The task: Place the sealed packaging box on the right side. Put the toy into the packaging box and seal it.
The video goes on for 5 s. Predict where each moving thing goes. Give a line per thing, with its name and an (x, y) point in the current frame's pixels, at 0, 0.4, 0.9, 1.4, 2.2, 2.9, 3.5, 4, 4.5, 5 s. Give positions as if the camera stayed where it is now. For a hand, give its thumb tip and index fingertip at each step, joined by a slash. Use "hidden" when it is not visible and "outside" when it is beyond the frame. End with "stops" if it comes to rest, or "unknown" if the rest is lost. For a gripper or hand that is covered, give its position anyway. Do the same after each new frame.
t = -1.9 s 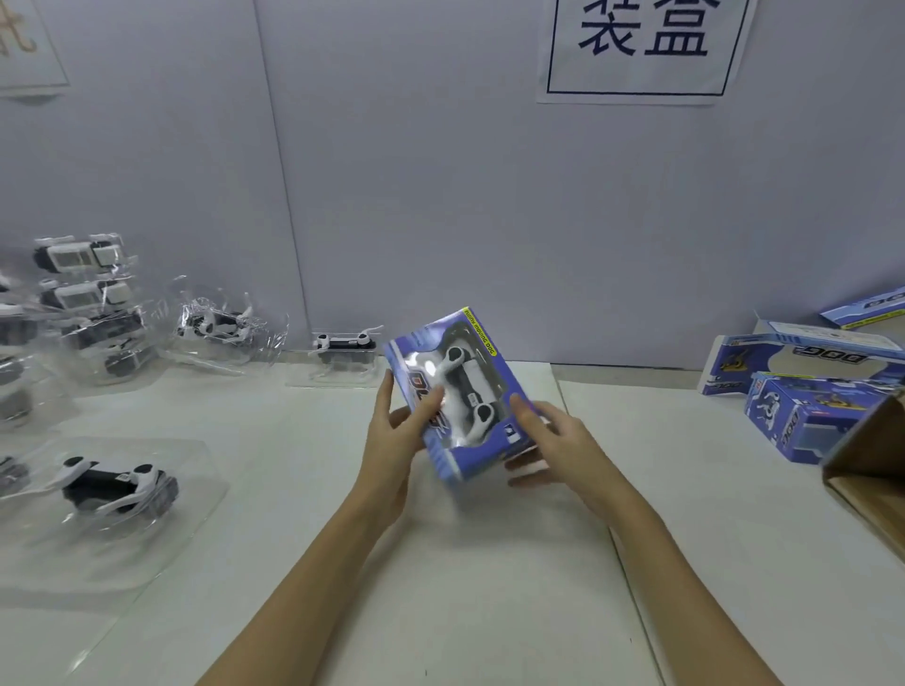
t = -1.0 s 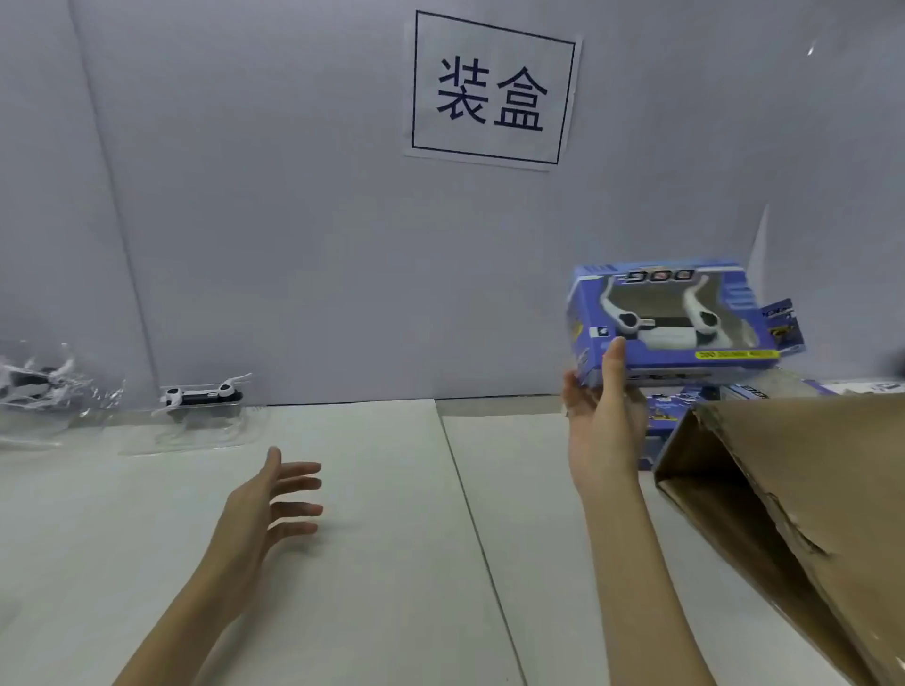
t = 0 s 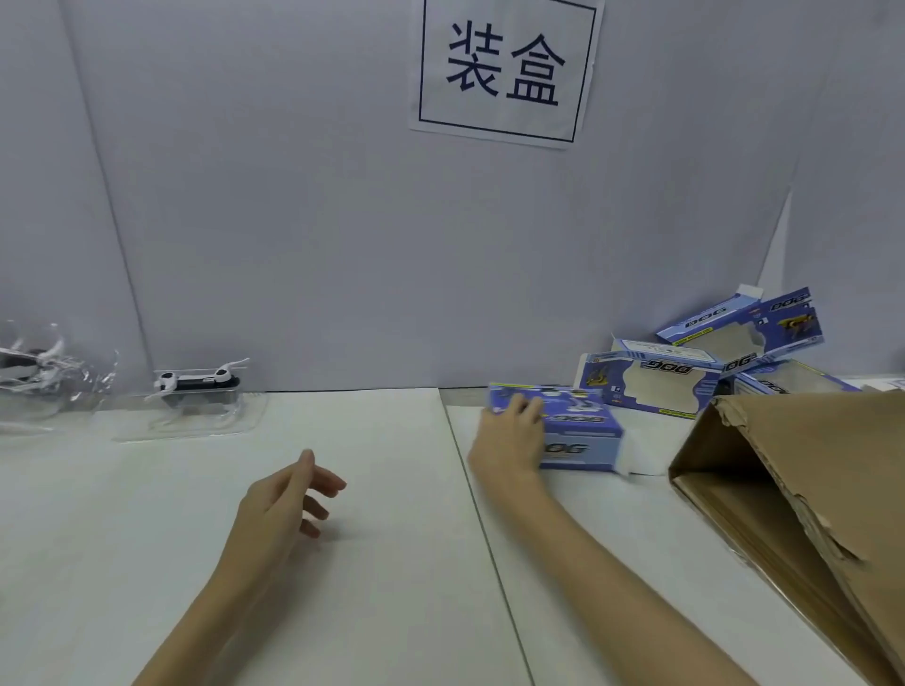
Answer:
blue DOG packaging box: (563, 429) (403, 442) (378, 476) (365, 494) (338, 522) (318, 504) (223, 476) (242, 466) (256, 459) (238, 431)
toy robot dog in clear tray: outside outside outside outside outside outside outside outside (236, 365) (403, 418)
left hand: (307, 453)/(341, 490) (317, 462)/(308, 441) (304, 434)/(293, 397) (354, 455)/(298, 384) (312, 425)/(286, 386) (322, 450)/(319, 401) (386, 522)/(365, 454) unknown
right hand: (492, 435)/(496, 408) (466, 415)/(500, 404) (465, 406)/(447, 411) (408, 399)/(449, 357) (391, 397)/(403, 387) (375, 427)/(367, 388) (296, 475)/(288, 450) outside (265, 372)/(286, 350) (427, 434)/(425, 429)

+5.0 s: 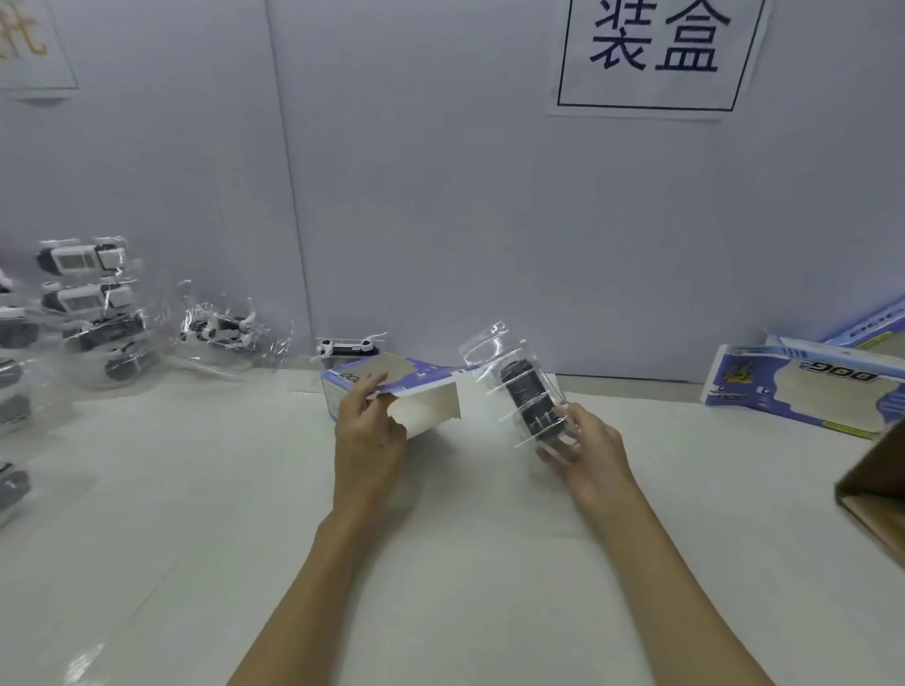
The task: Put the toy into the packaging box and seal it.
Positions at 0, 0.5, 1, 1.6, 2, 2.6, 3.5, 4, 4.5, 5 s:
blue DOG packaging box: (396, 392) (412, 389) (414, 398) (416, 402) (406, 408) (403, 399) (412, 392) (409, 399) (397, 395) (447, 407)
toy robot dog in clear tray: (530, 397) (543, 411) (529, 426) (523, 446) (512, 450) (501, 452) (482, 457) (490, 439) (486, 446) (513, 474)
left hand: (382, 428)/(395, 407) (386, 439)/(410, 382) (383, 444)/(420, 393) (414, 455)/(445, 397) (436, 466)/(455, 402) (432, 452)/(456, 403) (406, 451)/(451, 393) (431, 473)/(446, 393) (414, 466)/(433, 384) (425, 458)/(470, 406)
right hand: (553, 415)/(551, 411) (562, 424)/(539, 411) (560, 444)/(538, 419) (558, 441)/(549, 409) (540, 439)/(539, 408) (527, 444)/(496, 429) (460, 496)/(460, 417) (481, 449)/(471, 426) (535, 396)/(529, 388) (523, 449)/(520, 463)

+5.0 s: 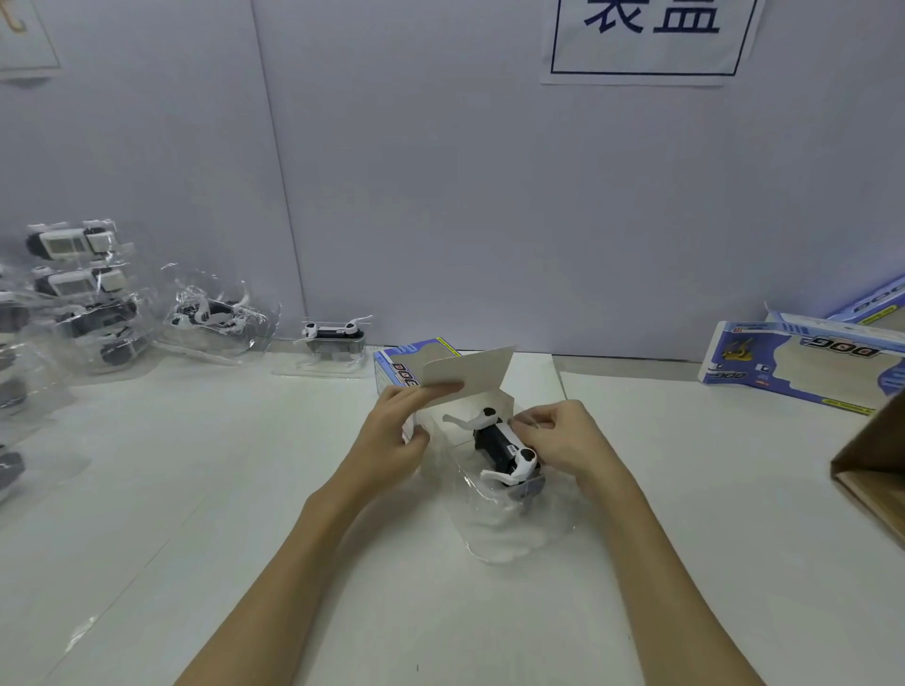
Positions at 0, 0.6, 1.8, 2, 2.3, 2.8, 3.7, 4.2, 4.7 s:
blue DOG packaging box: (436, 385) (469, 390) (488, 392) (481, 421) (492, 424) (491, 428) (490, 429) (485, 431) (441, 388)
toy robot dog in clear tray: (503, 451) (500, 444) (486, 357) (480, 350) (490, 361) (491, 362) (491, 366) hidden hidden
left hand: (415, 435)/(459, 383) (491, 453)/(489, 390) (460, 394)/(419, 318) (444, 373)/(413, 310) (467, 380)/(462, 343) (460, 361)/(464, 366) (448, 348)/(430, 323) (443, 365)/(431, 336) (479, 446)/(432, 333)
right hand: (514, 426)/(511, 439) (565, 388)/(545, 394) (560, 347)/(543, 332) (515, 357)/(548, 304) (546, 346)/(525, 327) (538, 351)/(513, 342) (546, 349)/(561, 311) (512, 356)/(526, 344) (519, 358)/(514, 350)

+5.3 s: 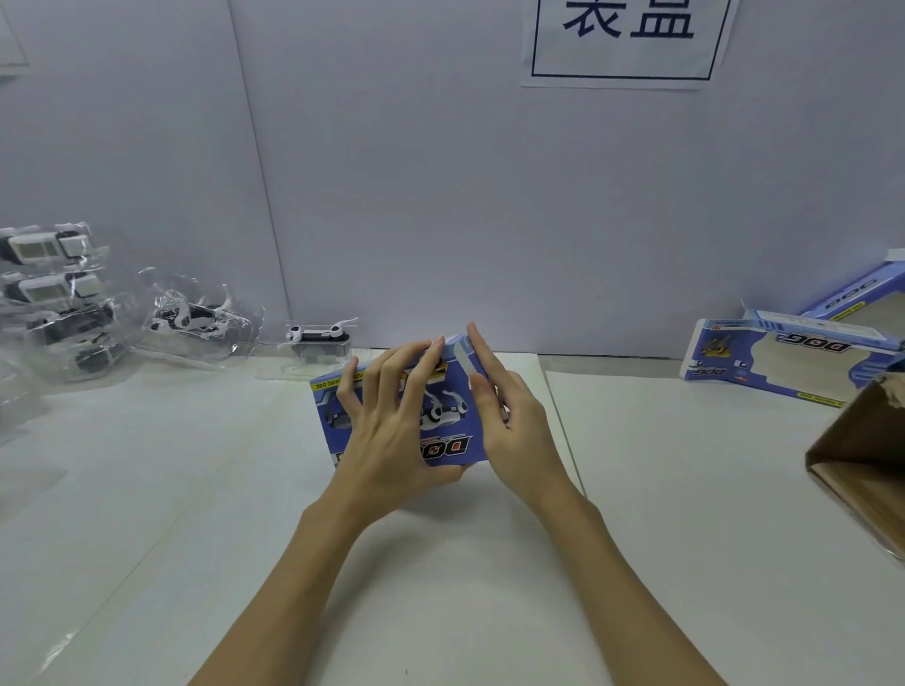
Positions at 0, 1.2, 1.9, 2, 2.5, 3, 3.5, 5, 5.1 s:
blue DOG packaging box: (410, 403) (404, 393) (401, 390) (401, 389) (400, 390) (396, 390) (397, 393) (436, 376) (440, 379)
left hand: (475, 452)/(434, 342) (470, 421)/(442, 340) (471, 406)/(428, 338) (469, 406)/(425, 341) (472, 405)/(426, 346) (458, 401)/(417, 333) (459, 404)/(404, 330) (391, 362)/(382, 342) (409, 377)/(389, 343)
right hand: (473, 379)/(477, 330) (474, 369)/(473, 330) (466, 366)/(457, 328) (462, 370)/(454, 327) (470, 369)/(457, 330) (438, 386)/(443, 329) (438, 390)/(440, 342) (512, 372)/(490, 377) (510, 377)/(490, 382)

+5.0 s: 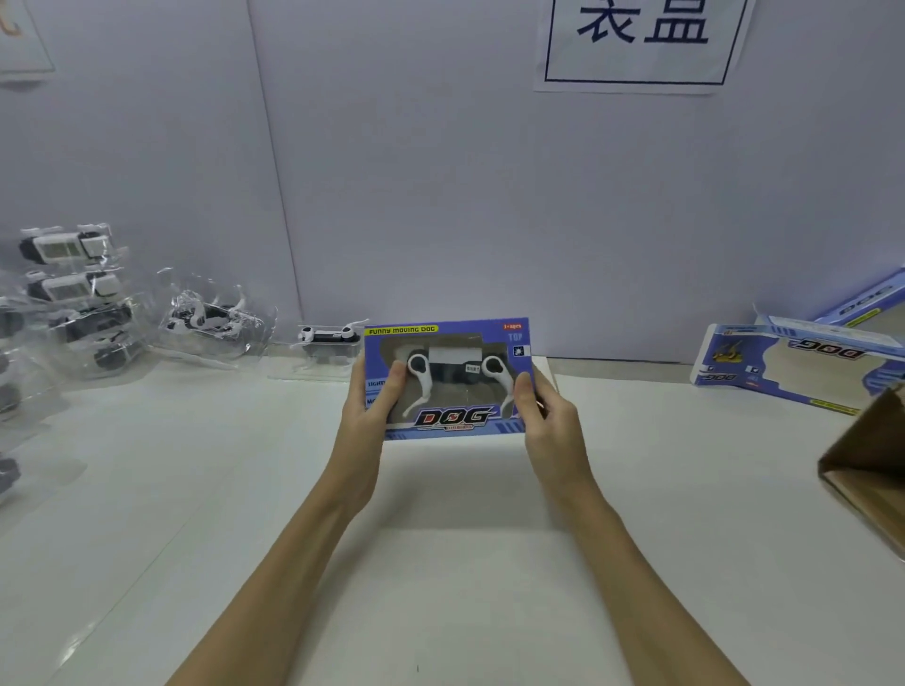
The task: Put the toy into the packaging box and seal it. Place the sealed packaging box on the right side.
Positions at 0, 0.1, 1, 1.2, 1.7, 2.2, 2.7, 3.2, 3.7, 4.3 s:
blue DOG packaging box: (448, 378) (452, 381) (657, 284) outside hidden hidden hidden hidden hidden hidden
toy robot dog in clear tray: (455, 376) (460, 378) (666, 268) outside hidden hidden hidden hidden hidden hidden
blue DOG packaging box: (805, 364) (805, 364) (805, 364) (805, 364) (804, 357) (729, 345) (465, 352) (491, 389) (502, 403) (493, 401)
left hand: (405, 363)/(395, 344) (422, 378)/(402, 345) (396, 371)/(416, 379) (407, 377)/(434, 398) (490, 462)/(493, 442) (493, 475)/(490, 469) (496, 436)/(423, 339) (456, 393)/(416, 324) (470, 411)/(449, 354) (448, 392)/(426, 336)
right hand: (523, 375)/(501, 379) (521, 379)/(501, 385) (679, 320)/(652, 330) (798, 310)/(809, 342) (682, 375)/(684, 339) (645, 366)/(638, 358) (559, 343)/(542, 363) (523, 351)/(545, 317) (524, 364)/(524, 345) (463, 382)/(531, 332)

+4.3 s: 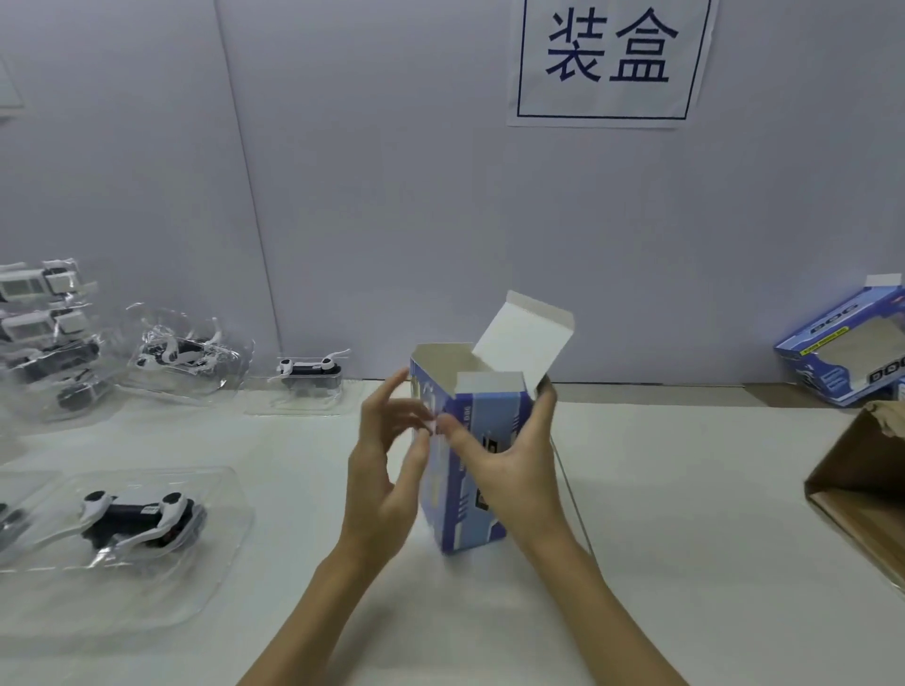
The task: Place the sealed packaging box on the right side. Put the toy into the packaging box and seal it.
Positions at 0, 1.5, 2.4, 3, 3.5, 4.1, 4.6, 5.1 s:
blue DOG packaging box: (474, 441) (445, 493) (361, 450) (354, 442) (350, 437) (351, 402) (389, 419) (405, 436)
toy robot dog in clear tray: (139, 522) (139, 522) (139, 522) (127, 525) (383, 338) (494, 425) (483, 463) (487, 469)
left hand: (428, 430)/(405, 371) (397, 398)/(399, 383) (450, 484)/(468, 456) unknown
right hand: (444, 419)/(512, 364) (485, 401)/(481, 382) (475, 422)/(468, 413) (125, 538)/(170, 471) (388, 348)/(420, 303) (504, 437)/(510, 393) (490, 471)/(484, 416) (495, 470)/(498, 428)

